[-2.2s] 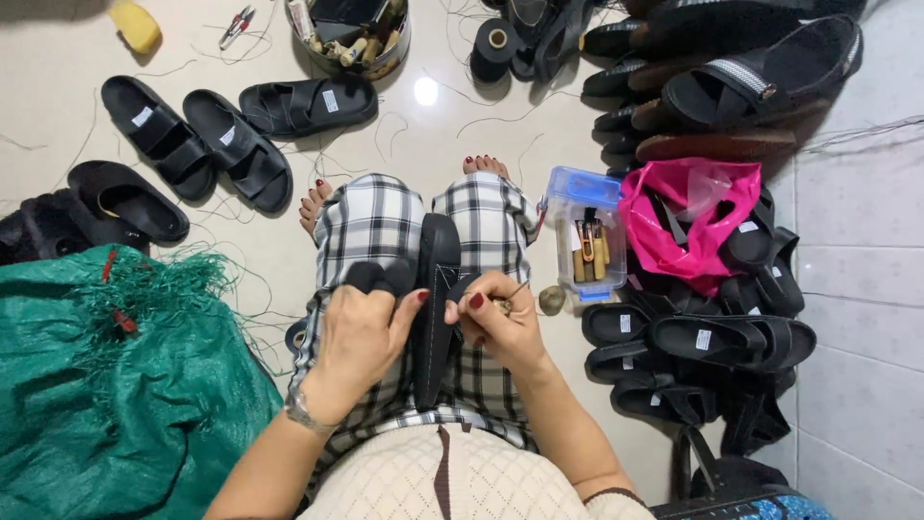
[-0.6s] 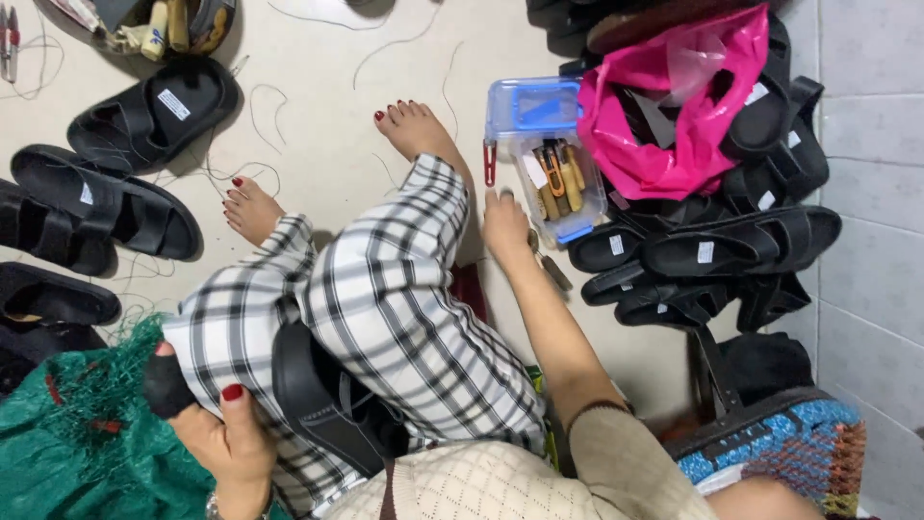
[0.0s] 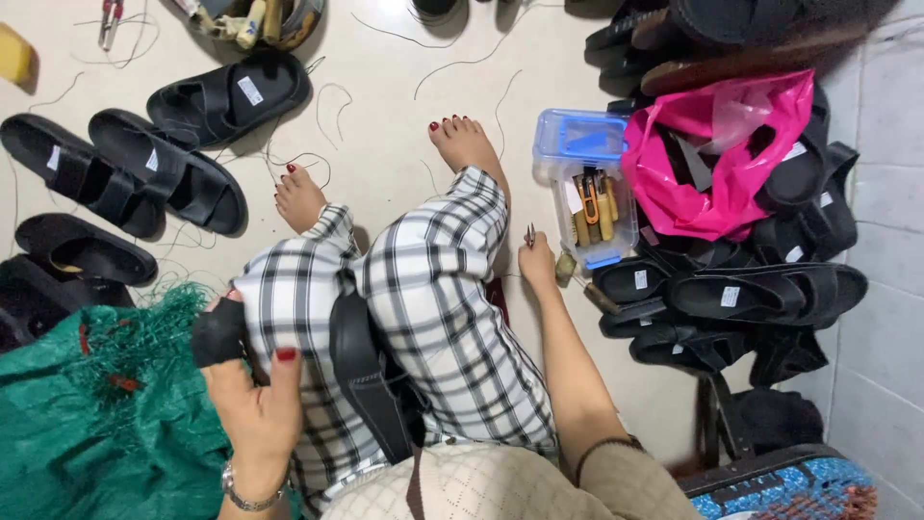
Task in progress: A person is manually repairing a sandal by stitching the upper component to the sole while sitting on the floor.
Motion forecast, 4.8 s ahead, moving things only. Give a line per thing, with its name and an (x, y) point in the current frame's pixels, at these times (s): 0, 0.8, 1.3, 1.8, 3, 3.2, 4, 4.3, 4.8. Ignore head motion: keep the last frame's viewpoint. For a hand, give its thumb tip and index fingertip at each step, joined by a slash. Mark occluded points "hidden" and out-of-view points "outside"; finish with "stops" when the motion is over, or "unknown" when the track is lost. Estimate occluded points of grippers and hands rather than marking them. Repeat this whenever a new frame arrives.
red thread snips: (530, 238) (371, 415) (358, 408) (353, 400) (420, 382) (415, 384) (404, 313) (410, 298) (414, 299)
left hand: (315, 364)/(254, 306) outside outside outside (353, 443)/(360, 404) (356, 452)/(364, 424) (292, 391)/(282, 364) (263, 393)/(248, 356) (233, 411)/(214, 380)
right hand: (527, 247)/(528, 239) (380, 429)/(361, 418) (372, 430)/(345, 424) (362, 419)/(343, 413) (422, 420)/(405, 395) (411, 414)/(400, 394) (414, 345)/(395, 337) (414, 335)/(397, 328) (437, 326)/(409, 321)

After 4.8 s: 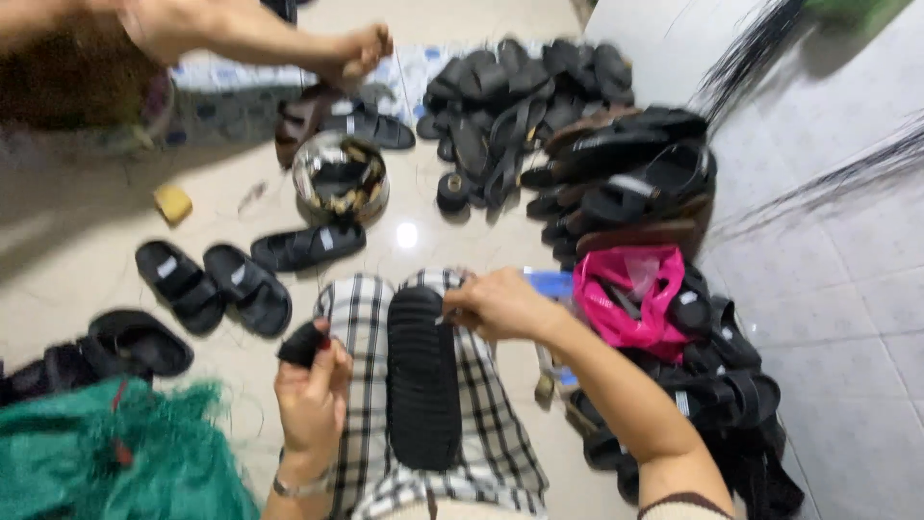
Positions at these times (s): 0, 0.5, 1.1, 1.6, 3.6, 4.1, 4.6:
black sandal with ribbed sole: (423, 378) (423, 378) (447, 385) (727, 363) (693, 407) stops
red thread snips: (450, 318) (461, 324) (479, 324) (776, 423) (505, 421) stops
white patterned tumbler with lid: hidden hidden hidden outside outside (574, 477) (580, 466)
left hand: (330, 349)/(326, 324) (332, 365)/(328, 346) (273, 382)/(261, 356) (286, 365)/(288, 355) unknown
right hand: (469, 321)/(453, 314) (460, 325)/(459, 315) (461, 346)/(454, 306) (747, 379)/(793, 367) outside/(606, 506) (551, 437)/(560, 437) (568, 489)/(619, 465)

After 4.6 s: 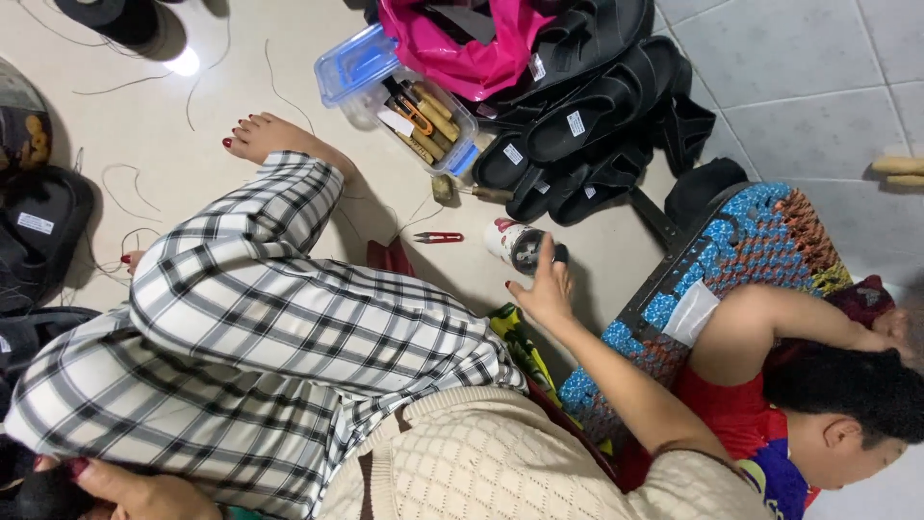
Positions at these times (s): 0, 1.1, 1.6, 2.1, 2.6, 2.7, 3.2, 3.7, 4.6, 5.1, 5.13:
white patterned tumbler with lid: (520, 244) (395, 339) (311, 478) outside (332, 508) (332, 505) (340, 486) (339, 478) (344, 454) (335, 474) (336, 476)
left hand: (87, 469)/(73, 462) (180, 405)/(169, 391) (257, 410)/(305, 367) outside/(280, 452) outside/(328, 424) outside/(337, 412) (292, 489)/(333, 409) (301, 475)/(333, 405) (313, 447)/(335, 392) (295, 486)/(323, 410) (297, 484)/(323, 410)
right hand: (512, 284)/(551, 233) (444, 374)/(361, 308) outside outside outside outside outside outside outside outside outside

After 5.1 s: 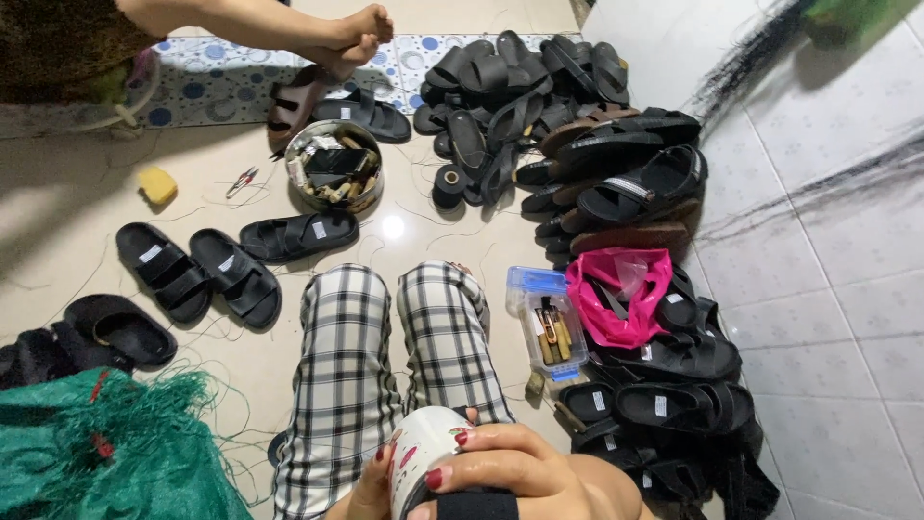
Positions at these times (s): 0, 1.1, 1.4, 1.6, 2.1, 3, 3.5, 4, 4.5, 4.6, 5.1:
white patterned tumbler with lid: (430, 459) (433, 459) (428, 460) (425, 457) (419, 456) (594, 431) outside outside outside stops
left hand: (388, 453)/(427, 423) (390, 450)/(428, 424) (388, 448)/(433, 424) (384, 449)/(422, 427) (375, 431)/(409, 416) unknown
right hand: outside/(433, 516) outside/(435, 519) outside/(433, 513) (445, 519)/(435, 510) (452, 467)/(411, 435) (601, 441)/(649, 415) (610, 509)/outside outside (607, 500)/(633, 483) (588, 466)/(592, 450) (554, 419)/(561, 415)

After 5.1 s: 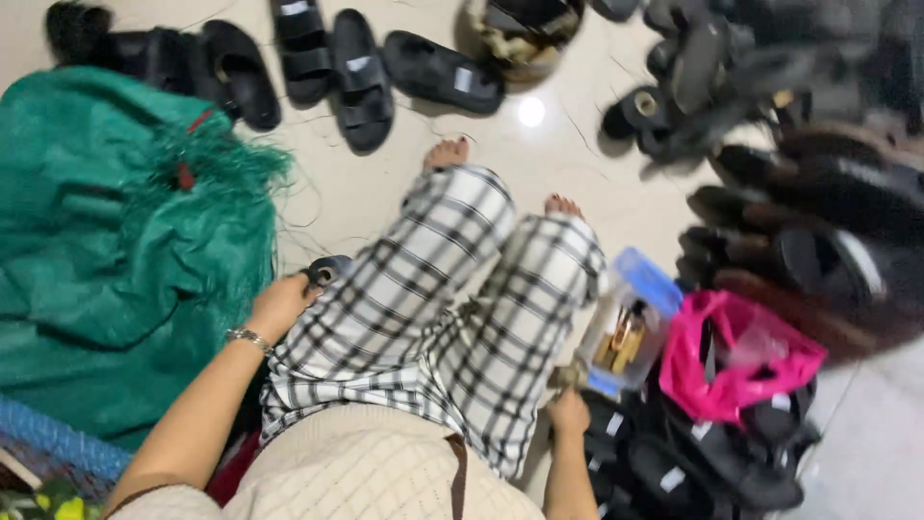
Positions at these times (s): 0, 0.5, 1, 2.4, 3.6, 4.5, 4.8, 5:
black sandal with white label: (443, 72) (443, 72) (443, 72) (468, 279) (438, 300) (438, 298) (438, 298) (429, 304)
wooden-handled stitching awl: hidden hidden hidden (498, 381) (462, 332) (501, 374) (480, 426) (471, 415)
left hand: (315, 294)/(304, 296) (366, 254)/(358, 247) (374, 170)/(372, 169) (438, 380)/(444, 333) (429, 384)/(394, 383) (337, 309)/(311, 305) (371, 372)/(330, 366) (411, 430)/(399, 368)
right hand: (554, 398)/(563, 397) (544, 376)/(569, 367) (535, 392)/(557, 384) (462, 383)/(502, 325) (454, 335)/(451, 289) (499, 390)/(496, 347) (470, 441)/(454, 396) (467, 424)/(442, 394)

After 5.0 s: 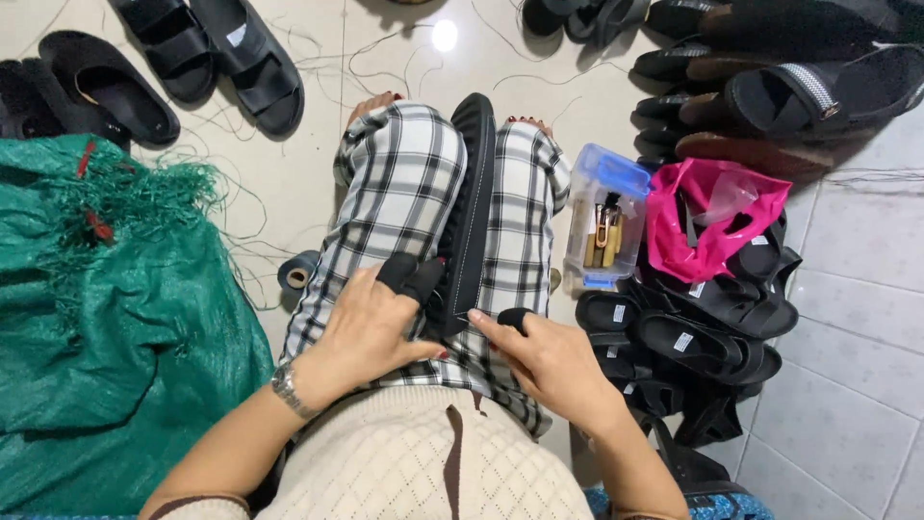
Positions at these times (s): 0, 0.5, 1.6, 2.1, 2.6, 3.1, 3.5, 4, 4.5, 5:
black sandal with white label: (465, 217) (460, 213) (461, 202) (462, 219) (462, 219) (462, 219) (462, 219) (467, 226) (497, 225) (497, 225)
wooden-handled stitching awl: (508, 332) (501, 327) (501, 320) (512, 342) (512, 342) (494, 330) (603, 370) (577, 347) (773, 409) (798, 340)
left hand: (444, 356)/(421, 296) (440, 342)/(435, 272) (460, 319)/(425, 304) (419, 423)/(442, 375) (271, 381)/(270, 381) (430, 325)/(430, 316) (418, 345)/(397, 349) (483, 339)/(434, 330) (378, 304)/(385, 272) (350, 299)/(323, 313)
right hand: (502, 341)/(472, 315) (500, 336)/(468, 313) (491, 326)/(469, 313) (438, 398)/(441, 405) (440, 404)/(449, 367) (483, 330)/(477, 320) (593, 394)/(555, 343) (542, 333)/(538, 337) (844, 395)/(853, 394) (756, 337)/(822, 318)

